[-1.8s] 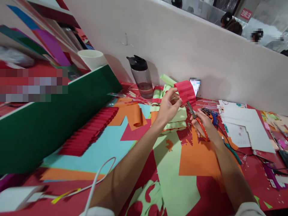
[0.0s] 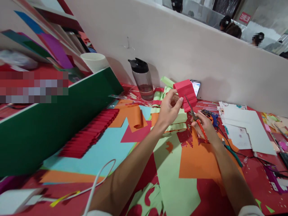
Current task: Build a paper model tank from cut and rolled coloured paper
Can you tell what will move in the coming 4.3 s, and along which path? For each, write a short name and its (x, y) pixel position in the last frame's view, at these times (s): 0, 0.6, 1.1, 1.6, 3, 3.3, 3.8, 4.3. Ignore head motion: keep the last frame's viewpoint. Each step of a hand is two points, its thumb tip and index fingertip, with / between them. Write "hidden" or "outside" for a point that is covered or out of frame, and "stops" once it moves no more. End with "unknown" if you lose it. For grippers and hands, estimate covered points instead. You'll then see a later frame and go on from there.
red pleated paper strip: (186, 95) (187, 96) (186, 96) (189, 98) (190, 100) (191, 99) (192, 101) (189, 97)
left hand: (186, 97)/(182, 95) (186, 96)/(179, 101) (185, 96)/(180, 90) (187, 98)/(183, 90) (187, 97)/(183, 92) (188, 98)/(183, 92) (191, 100)/(186, 93) (185, 95)/(180, 93)

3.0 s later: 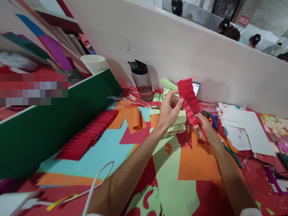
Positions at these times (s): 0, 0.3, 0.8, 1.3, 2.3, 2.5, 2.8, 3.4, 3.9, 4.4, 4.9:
left hand: (186, 99)/(182, 93) (187, 99)/(182, 94) (190, 102)/(185, 95) (184, 96)/(179, 94) (185, 97)/(180, 102) (186, 97)/(181, 103) (189, 99)/(184, 105) (184, 95)/(179, 104) (187, 97)/(181, 107) (187, 97)/(181, 108) (189, 102)/(185, 110)

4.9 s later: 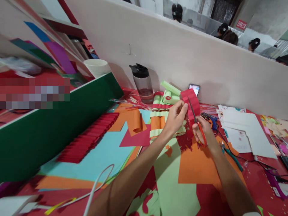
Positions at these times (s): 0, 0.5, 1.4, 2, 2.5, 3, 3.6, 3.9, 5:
orange and yellow handled scissors: (196, 121) (195, 122) (196, 121) (202, 119) (221, 134) (225, 141) (237, 143) stops
red pleated paper strip: (191, 106) (190, 106) (192, 110) (190, 117) (192, 118) (200, 126) (198, 127) (198, 126) (200, 126)
left hand: (189, 104)/(185, 113) (187, 100)/(180, 110) (190, 106)/(185, 114) (192, 110)/(187, 117) (195, 113)/(188, 117) (202, 118)/(194, 123) (201, 120)/(195, 124) (200, 117)/(195, 120) (200, 116)/(198, 115)
right hand: (190, 125)/(194, 128) (189, 126)/(191, 128) (192, 124)/(193, 126) (202, 120)/(197, 123) (221, 138)/(220, 134) (220, 136)/(218, 132) (200, 120)/(200, 120) (199, 120)/(200, 118) (200, 120)/(202, 116)

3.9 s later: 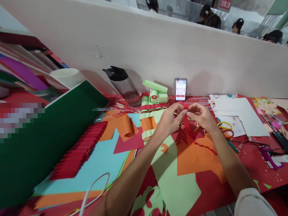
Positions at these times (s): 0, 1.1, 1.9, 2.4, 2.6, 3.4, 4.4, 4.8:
left hand: (186, 111)/(182, 114) (186, 109)/(184, 108) (190, 110)/(190, 111) (186, 109)/(187, 109) (188, 110)/(190, 110) (188, 114)/(192, 111) (190, 113)/(191, 110) (185, 110)/(187, 110)
right hand: (186, 113)/(188, 111) (187, 114)/(189, 109) (189, 110)/(190, 108) (187, 113)/(189, 107) (188, 111)/(190, 107) (191, 114)/(192, 105) (189, 111)/(191, 106) (187, 115)/(188, 108)

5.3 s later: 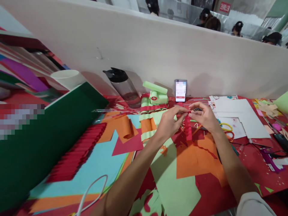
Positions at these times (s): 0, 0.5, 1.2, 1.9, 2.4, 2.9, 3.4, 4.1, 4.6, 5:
red pleated paper strip: (188, 122) (187, 121) (186, 120) (187, 120) (188, 120) (188, 117) (186, 117) (189, 116) (185, 118) (186, 118)
left hand: (187, 114)/(189, 113) (186, 113)/(188, 111) (188, 114)/(188, 110) (189, 116)/(188, 111) (186, 114)/(188, 112) (184, 115)/(189, 115) (183, 115)/(187, 115) (183, 114)/(187, 114) (181, 116)/(185, 117) (183, 118)/(188, 115)
right hand: (187, 115)/(189, 109) (188, 111)/(190, 111) (189, 112)/(188, 111) (189, 113)/(188, 112) (189, 113)/(189, 112) (189, 113)/(189, 111) (188, 114)/(187, 112) stops

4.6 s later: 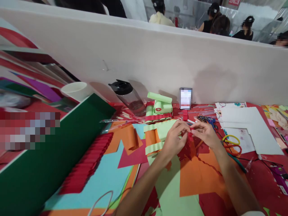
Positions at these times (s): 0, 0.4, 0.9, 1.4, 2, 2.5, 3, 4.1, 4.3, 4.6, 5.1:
red pleated paper strip: (191, 133) (192, 134) (190, 134) (193, 135) (186, 137) (166, 109) (172, 104) (224, 124) (214, 150) (203, 177) (203, 177)
green paper tank with red treads: (159, 110) (159, 110) (159, 110) (159, 110) (159, 110) (159, 110) (164, 107) (208, 125) (209, 134) (204, 136) (203, 138)
left hand: (187, 131)/(190, 132) (189, 133)/(194, 130) (189, 130)/(190, 130) (191, 132)/(192, 132) (188, 133)/(187, 130) (155, 102)/(154, 99) (165, 104)/(160, 99) (209, 130)/(207, 117) (210, 136)/(207, 129) (198, 136)/(195, 134) (200, 132)/(203, 127)
right hand: (190, 131)/(190, 128) (192, 127)/(191, 127) (190, 131)/(190, 129) (193, 132)/(193, 130) (188, 135)/(188, 129) (171, 107)/(167, 106) (170, 105)/(170, 104) (214, 116)/(220, 121) (216, 128)/(220, 131) (215, 133)/(210, 129) (209, 133)/(200, 121)

